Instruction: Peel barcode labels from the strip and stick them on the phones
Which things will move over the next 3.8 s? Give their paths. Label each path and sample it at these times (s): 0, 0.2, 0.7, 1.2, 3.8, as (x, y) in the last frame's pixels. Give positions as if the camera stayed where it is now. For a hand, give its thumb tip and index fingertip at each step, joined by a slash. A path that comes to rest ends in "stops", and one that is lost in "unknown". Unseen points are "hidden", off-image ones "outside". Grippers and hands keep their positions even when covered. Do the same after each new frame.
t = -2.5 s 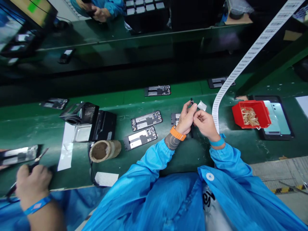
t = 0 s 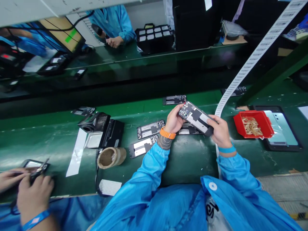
black phone with exposed internals: (196, 119) (196, 121) (197, 121) (196, 123) (153, 68)
left hand: (180, 106)/(185, 104) (183, 107)/(188, 104) (183, 105)/(190, 107) (185, 115)/(186, 114) (189, 77)/(193, 77)
right hand: (205, 122)/(205, 119) (205, 122)/(204, 117) (203, 122)/(201, 119) (214, 115)/(209, 116) (204, 112)/(201, 114)

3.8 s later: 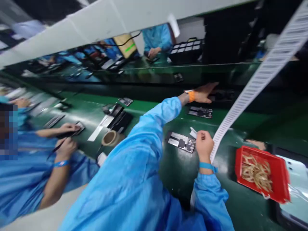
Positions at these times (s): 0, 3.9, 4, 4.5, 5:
black phone with exposed internals: (200, 112) (150, 148) (151, 147) (168, 139) (166, 146)
small white sticker sheet: (193, 133) (189, 138) (190, 138) (189, 136) (168, 146)
left hand: (198, 91)/(203, 93) (149, 150)/(152, 144) (149, 149)/(155, 141) (156, 126)/(178, 135) (158, 135)/(176, 145)
right hand: (198, 133)/(196, 134) (196, 137)/(198, 133) (194, 137)/(197, 133) (198, 137)/(200, 135) (177, 143)/(180, 141)

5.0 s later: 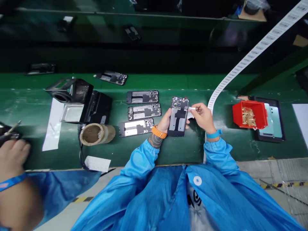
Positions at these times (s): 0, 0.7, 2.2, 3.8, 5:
black phone with exposed internals: (179, 116) (175, 119) (178, 125) (149, 130) (161, 20)
small white sticker sheet: (192, 112) (208, 99) (204, 97) stops
long white barcode label strip: (243, 64) (243, 64) (232, 68) (230, 71) (230, 71)
left hand: (171, 106)/(188, 112) (165, 104)/(183, 105) (171, 107)/(187, 107) unknown
right hand: (191, 110)/(191, 108) (209, 102)/(210, 98) (210, 130)/(207, 128) (161, 139)/(169, 141) (198, 113)/(196, 113)

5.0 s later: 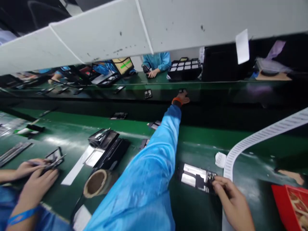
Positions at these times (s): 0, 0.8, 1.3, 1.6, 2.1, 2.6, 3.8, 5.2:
black phone with exposed internals: (182, 92) (173, 102) stops
black phone with exposed internals: (155, 125) (167, 123) (207, 192) (217, 188) (214, 185) (212, 183) (219, 179) (159, 96)
long white barcode label strip: (255, 138) (255, 138) (261, 143) (259, 147) (260, 162) stops
left hand: (192, 93)/(192, 94) (169, 132)/(170, 124) (201, 178)/(217, 195) (212, 176)/(227, 194) (205, 177)/(225, 189) (198, 177)/(222, 188) (187, 167)/(197, 173) (186, 104)/(186, 102)
right hand: (214, 187)/(213, 182) (237, 217)/(232, 202) (234, 222)/(228, 211) (235, 230)/(227, 214) outside outside outside/(234, 223) (234, 177)/(232, 176)

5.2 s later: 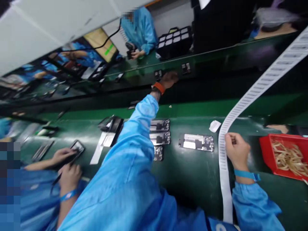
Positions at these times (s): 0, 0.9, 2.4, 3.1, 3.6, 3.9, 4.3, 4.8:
black phone with exposed internals: (158, 153) (158, 153) (160, 158) (187, 132) (187, 133) (183, 135) (190, 143) (194, 147)
long white barcode label strip: (253, 93) (253, 110) (262, 89) stops
left hand: (179, 78)/(178, 76) (226, 181)/(231, 165) (157, 172)/(154, 153) (174, 130)/(191, 129) (173, 130)/(191, 131) (175, 132)/(180, 131) (180, 139)/(181, 140) (189, 155)/(191, 141)
right hand: (226, 136)/(225, 136) (229, 169)/(224, 160) (248, 177)/(250, 174) (180, 156)/(187, 159) (183, 155)/(188, 159) (187, 148)/(192, 146) (190, 150)/(193, 142) (193, 143)/(200, 151)

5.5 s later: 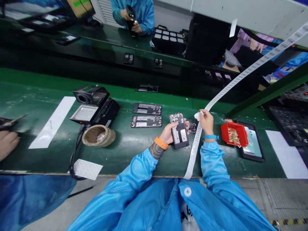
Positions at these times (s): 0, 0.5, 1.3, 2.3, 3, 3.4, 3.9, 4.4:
black phone with exposed internals: (179, 131) (178, 132) (178, 133) (178, 133) (181, 137) (180, 136) (179, 135) (179, 132)
small white sticker sheet: (198, 116) (192, 126) (193, 129) (193, 129) (190, 111) stops
left hand: (178, 123)/(186, 120) (180, 127)/(187, 125) (181, 129)/(188, 127) (182, 126)/(187, 125) (183, 125)/(191, 128) (176, 122)/(190, 124) (173, 119)/(188, 120) (171, 118)/(187, 119)
right hand: (201, 115)/(199, 111) (191, 124)/(192, 122) (194, 124)/(194, 128) (194, 124)/(193, 126) (193, 123)/(194, 125) (192, 123)/(193, 125) stops

